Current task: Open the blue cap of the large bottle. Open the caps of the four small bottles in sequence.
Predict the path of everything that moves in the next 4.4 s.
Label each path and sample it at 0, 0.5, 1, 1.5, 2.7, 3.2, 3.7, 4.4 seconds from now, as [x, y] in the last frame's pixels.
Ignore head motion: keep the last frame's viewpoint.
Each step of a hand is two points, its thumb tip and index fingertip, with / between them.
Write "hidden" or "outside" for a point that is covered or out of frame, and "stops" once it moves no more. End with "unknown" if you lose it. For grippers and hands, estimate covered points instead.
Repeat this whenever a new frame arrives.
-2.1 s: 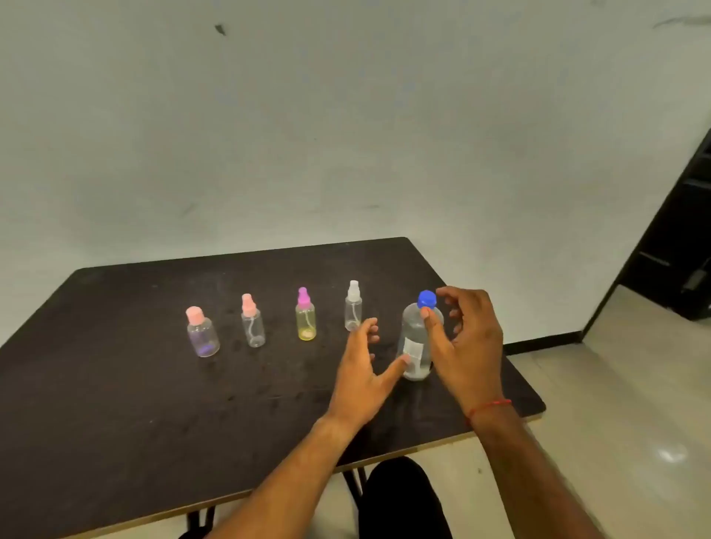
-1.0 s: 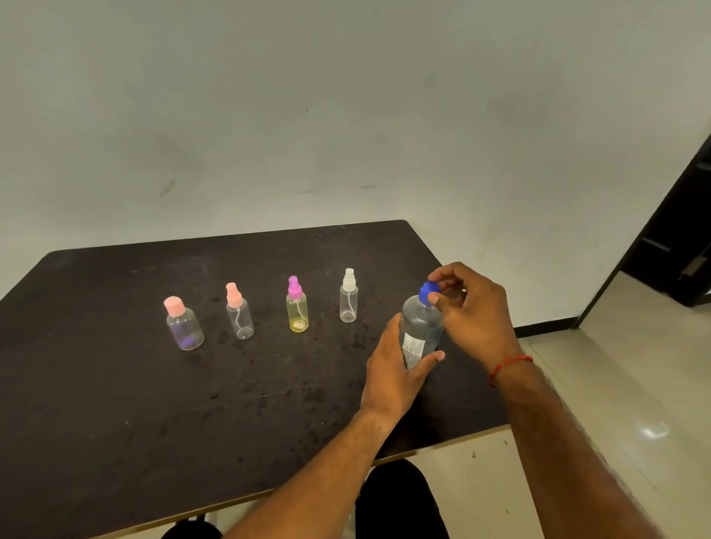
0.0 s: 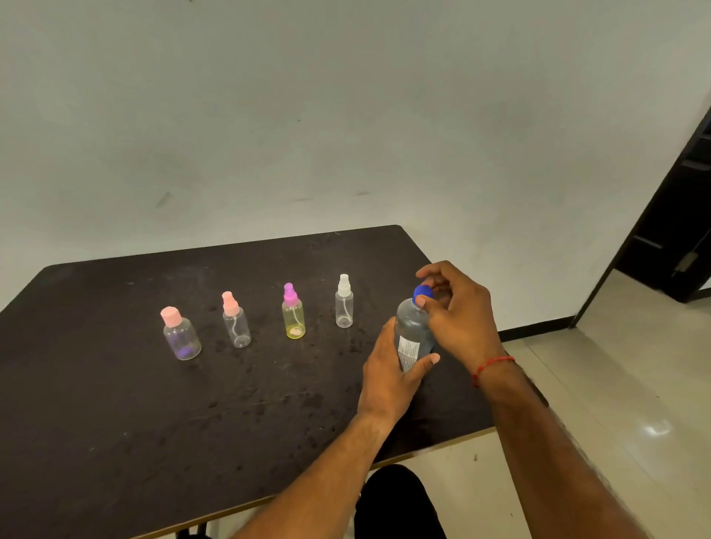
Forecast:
blue cap: [422, 295] [422, 295] [422, 295] [423, 294] [458, 361] [447, 372] stops
left hand: [439, 352]/[406, 313] [440, 352]/[407, 314] [439, 353]/[405, 313] [441, 351]/[406, 312] [428, 360]/[395, 310] [415, 359]/[388, 311] [374, 350]/[357, 326] [327, 340]/[320, 326]
right hand: [416, 298]/[418, 277] [418, 301]/[418, 276] [414, 303]/[417, 272] [411, 299]/[414, 283] [452, 370]/[460, 361] [439, 386]/[452, 358] [448, 380]/[461, 358] [327, 328]/[344, 300]

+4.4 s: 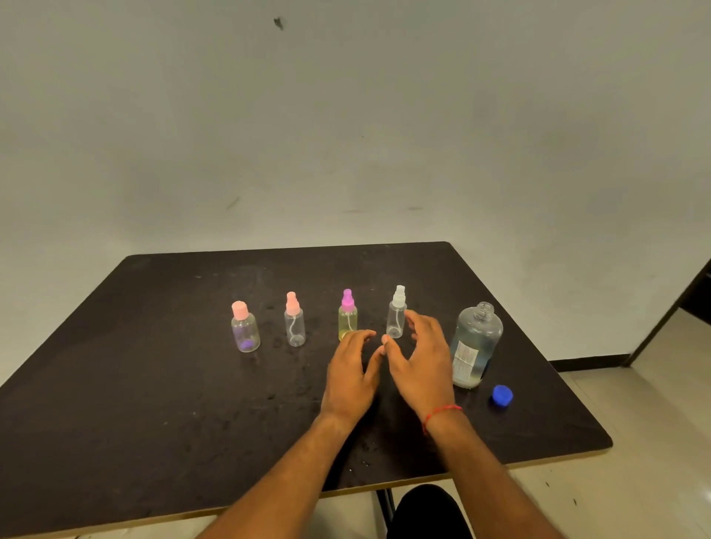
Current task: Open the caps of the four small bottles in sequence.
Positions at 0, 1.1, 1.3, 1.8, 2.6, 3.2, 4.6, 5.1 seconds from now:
small clear bottle: [396, 320] [374, 346] stops
white spray cap: [399, 296] [385, 313] stops
right hand: [385, 335]/[403, 310] [372, 320]/[380, 315] [373, 321]/[379, 314] [373, 323]/[370, 314] [373, 326]/[382, 295] [378, 324]/[379, 318] [369, 320]/[384, 313] [367, 320]/[383, 307]

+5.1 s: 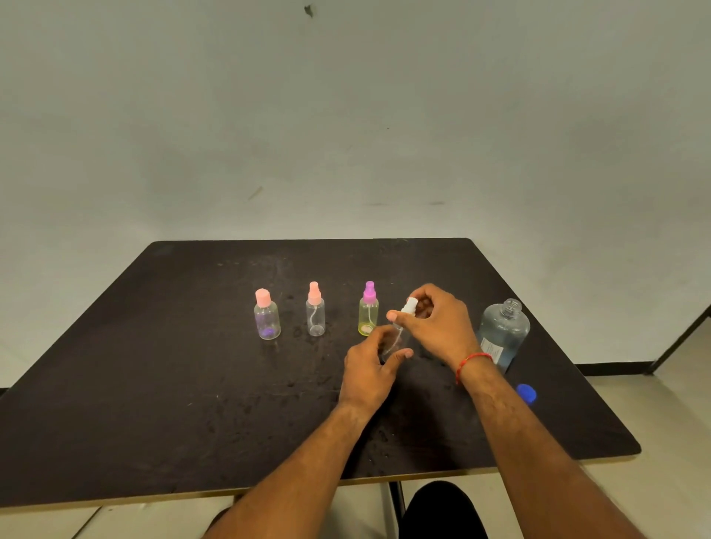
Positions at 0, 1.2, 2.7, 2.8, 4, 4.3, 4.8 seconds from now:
small clear bottle: [394, 339] [395, 341] [409, 319] [412, 316] [421, 311] stops
white spray cap: [409, 307] [411, 309] [437, 343] [436, 341] [431, 340] stops
left hand: [409, 351]/[398, 333] [409, 352]/[399, 332] [415, 330]/[410, 322] [418, 326]/[411, 320] [421, 324]/[409, 308] [395, 326]/[388, 312] [352, 337]/[347, 327]
right hand: [389, 312]/[406, 300] [392, 317]/[407, 311] [432, 343]/[433, 337] [432, 338]/[431, 335] [426, 337]/[425, 340] [424, 340]/[427, 339] [409, 340]/[415, 331]

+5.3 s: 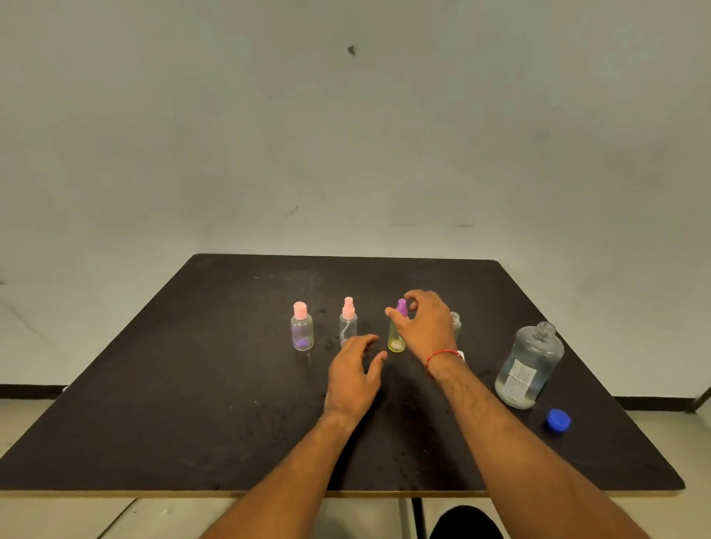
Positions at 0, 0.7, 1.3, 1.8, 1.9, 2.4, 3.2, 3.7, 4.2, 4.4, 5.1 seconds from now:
small yellowish bottle: [397, 335] [375, 348] [375, 352] [376, 351] stops
purple spray cap: [402, 307] [388, 317] [386, 324] [392, 322] [393, 322] [393, 322] [390, 322] [391, 321] [391, 321] [392, 323] [398, 321]
right hand: [389, 307]/[404, 299] [378, 321]/[386, 326] [376, 334]/[380, 333] [377, 327]/[388, 327] [381, 330]/[385, 328] [385, 332]/[386, 325] [377, 328]/[388, 317] [378, 327]/[388, 313] [379, 330]/[387, 309] [384, 331]/[385, 323] [398, 333]/[386, 318]

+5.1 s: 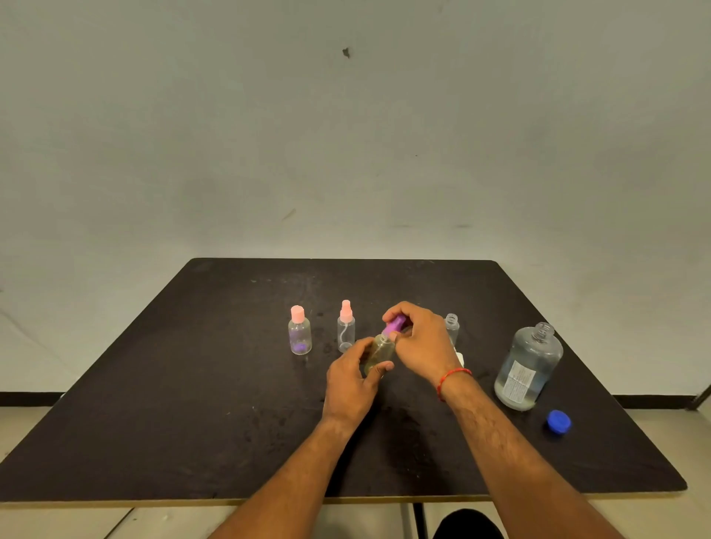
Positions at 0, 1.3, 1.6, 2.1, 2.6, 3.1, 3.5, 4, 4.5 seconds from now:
small yellowish bottle: [379, 352] [400, 332] [404, 331] [401, 329] [400, 327] stops
purple spray cap: [396, 325] [424, 360] [422, 358] [421, 357] stops
left hand: [393, 364]/[381, 340] [402, 345]/[395, 328] [403, 350]/[397, 331] [401, 347]/[393, 330] [399, 347]/[391, 328] [400, 341]/[383, 321] [356, 342]/[348, 336] [348, 347]/[337, 335] [344, 349]/[330, 330]
right hand: [396, 336]/[383, 322] [418, 354]/[420, 358] [418, 353]/[419, 359] [416, 352]/[421, 358] [412, 352]/[418, 355] [408, 353]/[418, 351] [410, 353]/[417, 350] [400, 358]/[405, 350] [336, 309]/[353, 295]

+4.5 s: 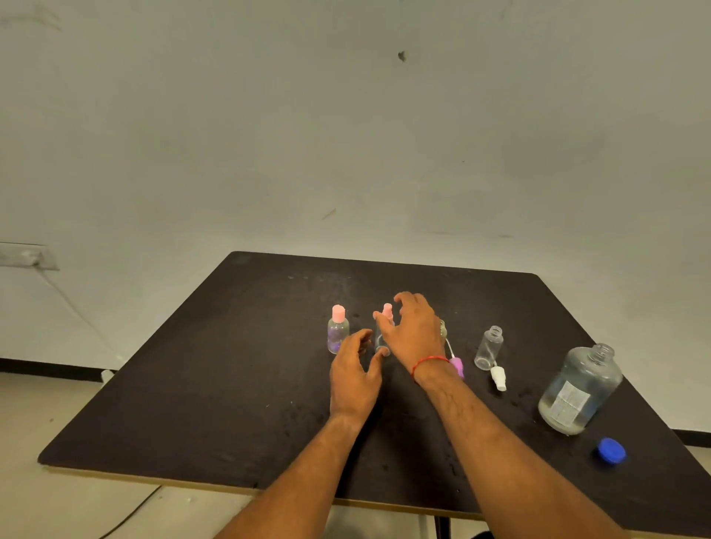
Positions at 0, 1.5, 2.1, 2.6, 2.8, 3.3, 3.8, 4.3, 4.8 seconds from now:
pink spray cap: [387, 312] [391, 325] [392, 325] [391, 324] [391, 325] [392, 325] [392, 323] [392, 323] [423, 299]
left hand: [384, 352]/[369, 332] [388, 361]/[387, 337] [389, 361]/[386, 338] [389, 360]/[387, 337] [387, 361]/[386, 338] [389, 359]/[387, 337] [388, 360]/[384, 338] [387, 361]/[387, 339] [386, 359]/[380, 337]
right hand: [378, 311]/[395, 299] [382, 330]/[389, 315] [389, 335]/[388, 312] [389, 332]/[387, 313] [383, 334]/[386, 306] [385, 331]/[388, 304] [381, 330]/[389, 308] [382, 329]/[388, 313] [426, 297]/[411, 293]

